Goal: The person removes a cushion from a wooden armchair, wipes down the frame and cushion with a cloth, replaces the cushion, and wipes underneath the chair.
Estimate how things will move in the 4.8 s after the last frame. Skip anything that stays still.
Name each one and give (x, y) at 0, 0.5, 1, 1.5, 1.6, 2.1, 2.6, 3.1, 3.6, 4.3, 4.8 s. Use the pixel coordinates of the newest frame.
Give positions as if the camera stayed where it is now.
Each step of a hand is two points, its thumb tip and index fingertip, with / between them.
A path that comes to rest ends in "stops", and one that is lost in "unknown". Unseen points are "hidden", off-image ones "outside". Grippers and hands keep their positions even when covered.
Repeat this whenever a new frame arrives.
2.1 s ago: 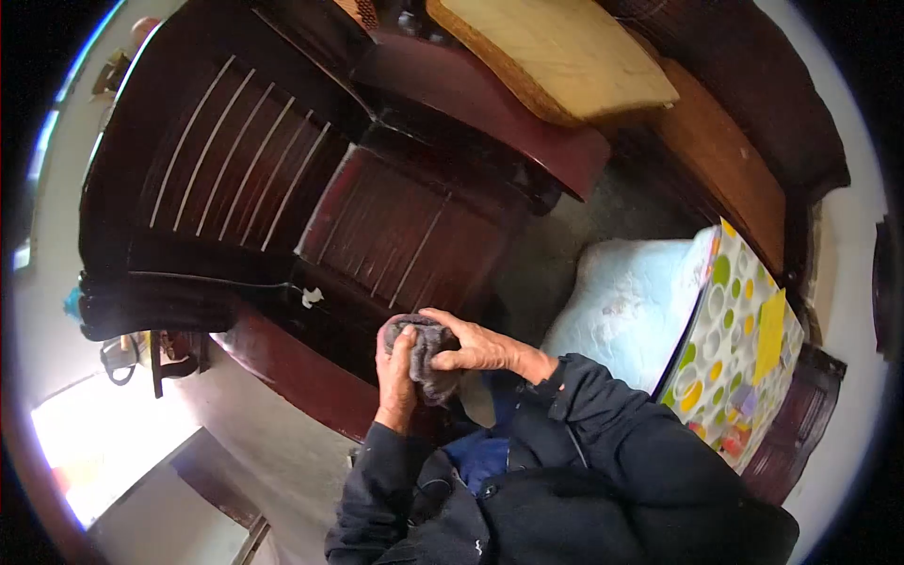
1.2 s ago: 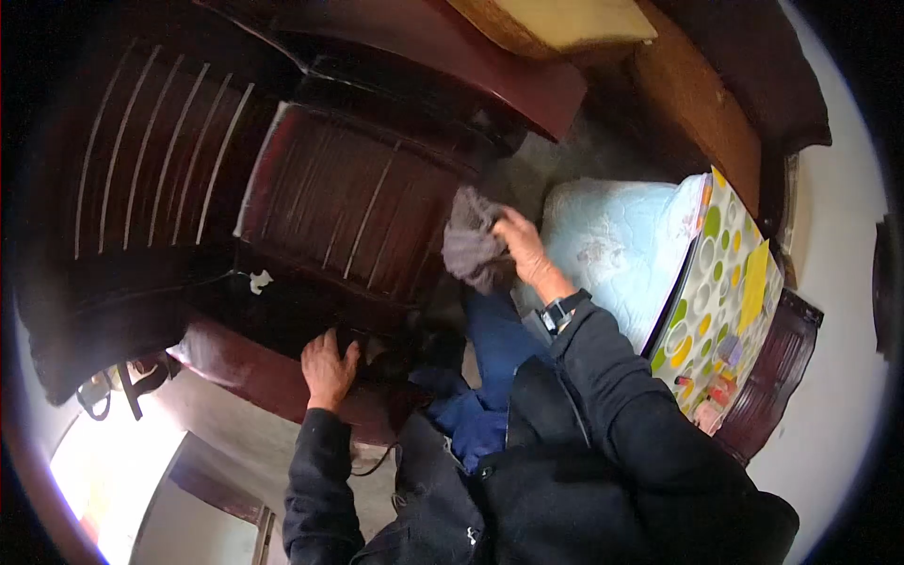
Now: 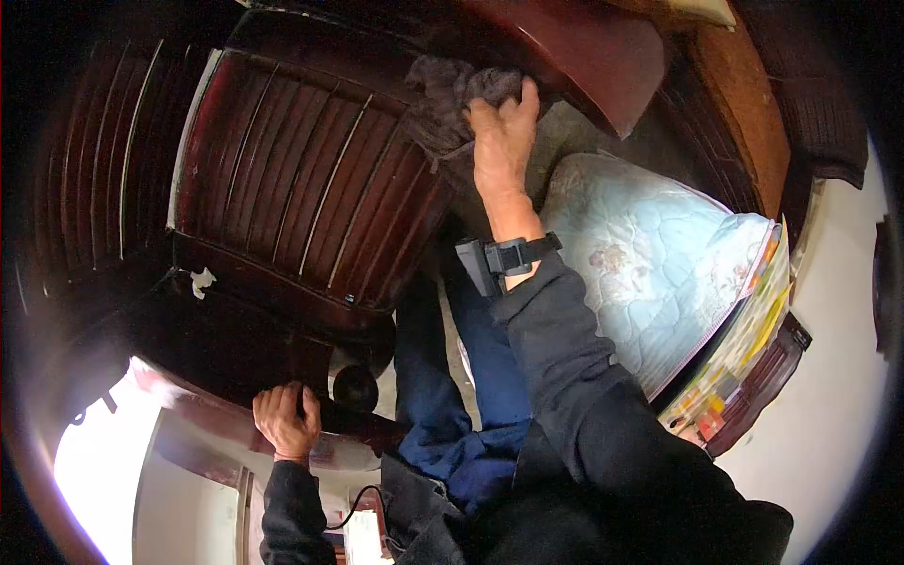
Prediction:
gray cloth: (449, 106) (439, 104) (453, 122) (442, 110) (442, 108) (434, 136) (407, 151) (414, 128) (401, 125) (359, 109) (399, 129)
left hand: (309, 387)/(303, 382) (309, 388)/(302, 386) (310, 389)/(306, 387) (314, 388)/(309, 389) (314, 388)/(308, 389) (312, 388)/(304, 382) (426, 162)/(414, 136) (519, 90)/(505, 75) (509, 87)/(494, 85) (413, 45)/(401, 29) (421, 54)/(420, 36)
right hand: (486, 98)/(524, 78) (465, 82)/(520, 54) (479, 136)/(509, 93) (473, 87)/(517, 59) (471, 90)/(516, 61) (462, 144)/(477, 98) (514, 114)/(507, 74) (614, 40)/(616, 20) stops

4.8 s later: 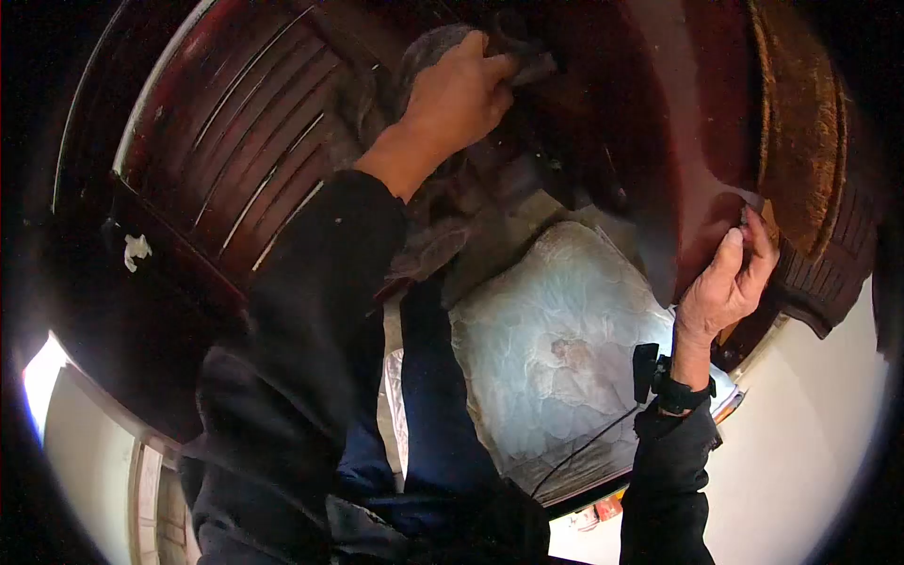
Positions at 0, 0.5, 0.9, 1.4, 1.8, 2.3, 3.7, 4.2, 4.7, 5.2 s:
gray cloth: (431, 169) (425, 180) (394, 138) (385, 131) (420, 181) (417, 155) (382, 34) (358, 46) (344, 66) (332, 83)
left hand: (506, 87)/(516, 62) (496, 68)/(498, 42) (475, 127)/(497, 90) (499, 116)/(504, 99) (537, 218)/(550, 191) (431, 26)/(438, 5) outside outside outside outside
right hand: (739, 230)/(752, 208) (741, 229)/(754, 209) (739, 230)/(752, 209) (738, 227)/(753, 208) (740, 229)/(754, 210) (739, 232)/(753, 212) (732, 238)/(749, 222) (734, 236)/(743, 218) (731, 243)/(742, 228) (736, 250)/(745, 229)

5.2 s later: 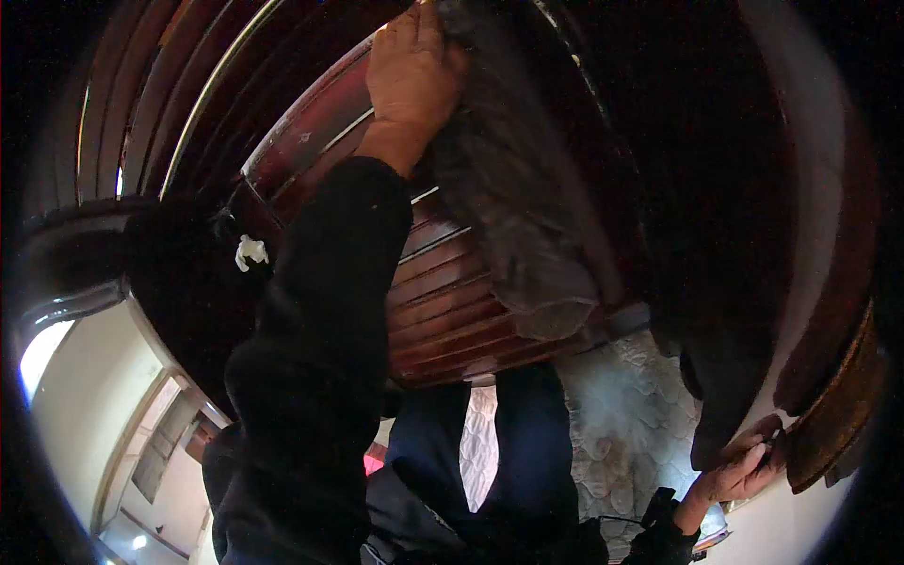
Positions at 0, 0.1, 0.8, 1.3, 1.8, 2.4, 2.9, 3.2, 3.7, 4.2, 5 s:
gray cloth: (508, 191) (507, 195) (486, 186) (452, 188) (393, 172) (394, 174) (385, 210) (375, 338) (241, 304) (283, 249) (324, 259)
crumpled white tissue: (250, 251) (250, 251) (250, 251) (250, 251) (250, 251) (250, 251) (250, 251) (250, 251) (250, 251) (268, 260) (298, 274)
left hand: (450, 50)/(426, 5) (446, 54)/(426, 9) (415, 62)/(391, 31) (331, 125)/(308, 99) (292, 159)/(275, 141) (272, 177)/(257, 163) (323, 263)/(328, 241) (347, 402)/(352, 365) (145, 322)/(120, 309) unknown
right hand: (765, 447)/(780, 431) (768, 447)/(783, 432) (768, 446)/(782, 429) (774, 442)/(790, 431) (774, 437)/(786, 428) (777, 436)/(790, 424) (759, 457)/(780, 440) (397, 371)/(399, 315) (241, 321)/(257, 285) (235, 271)/(232, 241) (303, 310)/(295, 295)

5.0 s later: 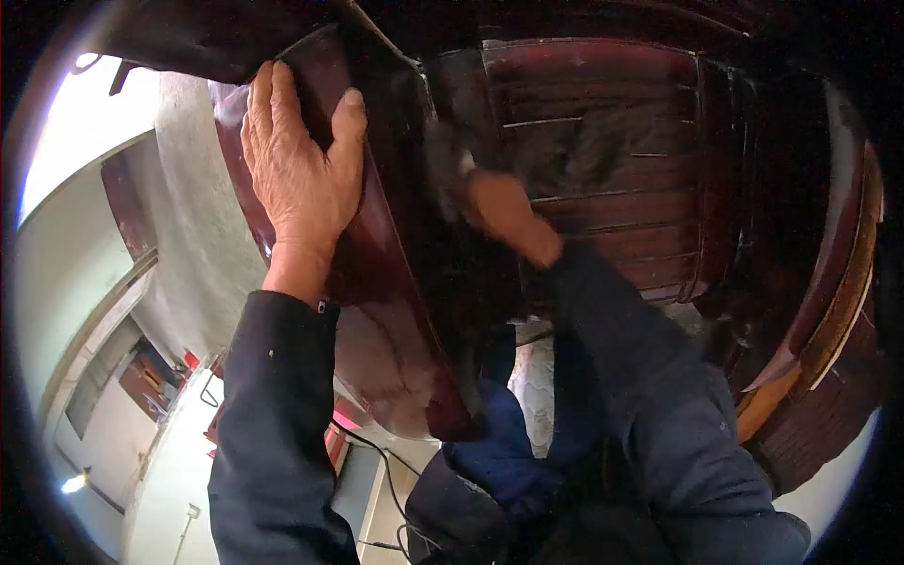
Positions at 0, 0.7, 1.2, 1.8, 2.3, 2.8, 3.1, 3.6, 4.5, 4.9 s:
gray cloth: (530, 158) (526, 153) (525, 310) (531, 248) (523, 293) (549, 270) (652, 284) (544, 280) (623, 316) (599, 341)
crumpled white tissue: (466, 164) (494, 236) hidden hidden hidden hidden hidden hidden hidden hidden
left hand: (362, 94)/(284, 65) (359, 93)/(282, 64) (364, 91)/(287, 60) (366, 97)/(289, 64) (366, 92)/(293, 62) (366, 92)/(296, 59) (338, 99)/(306, 57) (355, 99)/(296, 62) (372, 102)/(311, 68) (462, 122)/(438, 60)
right hand: (472, 200)/(462, 183) (479, 176)/(465, 159) (545, 283)/(528, 271) (473, 272)/(461, 254) (509, 303)/(480, 291) (535, 297)/(531, 282) (680, 272)/(699, 261) (528, 331)/(532, 308) (643, 314)/(655, 315) (612, 342)/(611, 325)

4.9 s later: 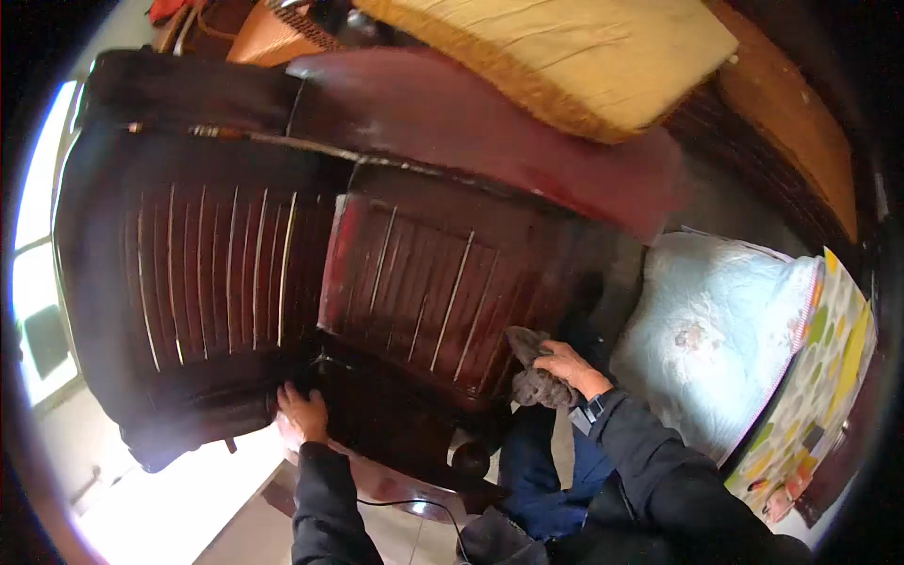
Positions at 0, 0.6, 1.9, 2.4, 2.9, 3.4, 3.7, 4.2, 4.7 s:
gray cloth: (537, 370) (637, 301) hidden (694, 408) (720, 379) hidden hidden hidden hidden
brown and yellow folding cushion: (565, 49) (578, 7) outside (383, 459) (391, 395) (459, 390) (412, 435) (265, 520) (207, 561)
left hand: (315, 386)/(290, 380) (524, 14)/(495, 36) outside/(249, 554) outside/(325, 546) (359, 505)/(373, 489) (427, 468)/(442, 455) (436, 476)/(451, 459) (332, 555)/(337, 532) outside
right hand: (542, 362)/(543, 347) (647, 280)/(646, 264) unknown

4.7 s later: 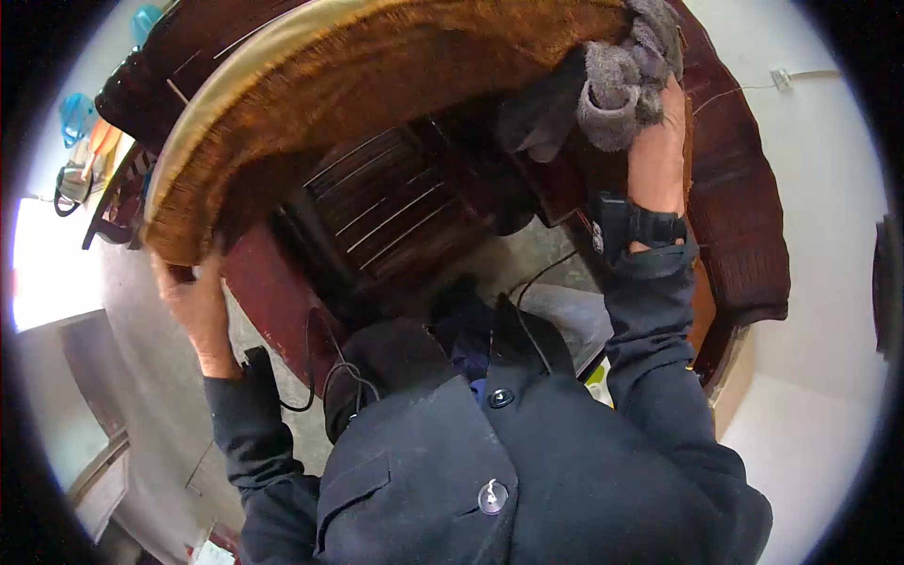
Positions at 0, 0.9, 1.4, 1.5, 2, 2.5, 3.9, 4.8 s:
gray cloth: (614, 85) (604, 277) (520, 155) (551, 164) (547, 196) (531, 200) (460, 294) (553, 242)
brown and yellow folding cushion: (367, 78) (178, 157) (287, 123) (313, 116) (351, 137) (362, 161) (395, 121) (449, 176)
right hand: (667, 71)/(648, 41) (619, 92)/(582, 52) (568, 100)/(559, 86) (598, 116)/(591, 107) (578, 158)/(587, 159) (558, 175)/(564, 184) (471, 268)/(469, 278) (568, 244)/(561, 246)

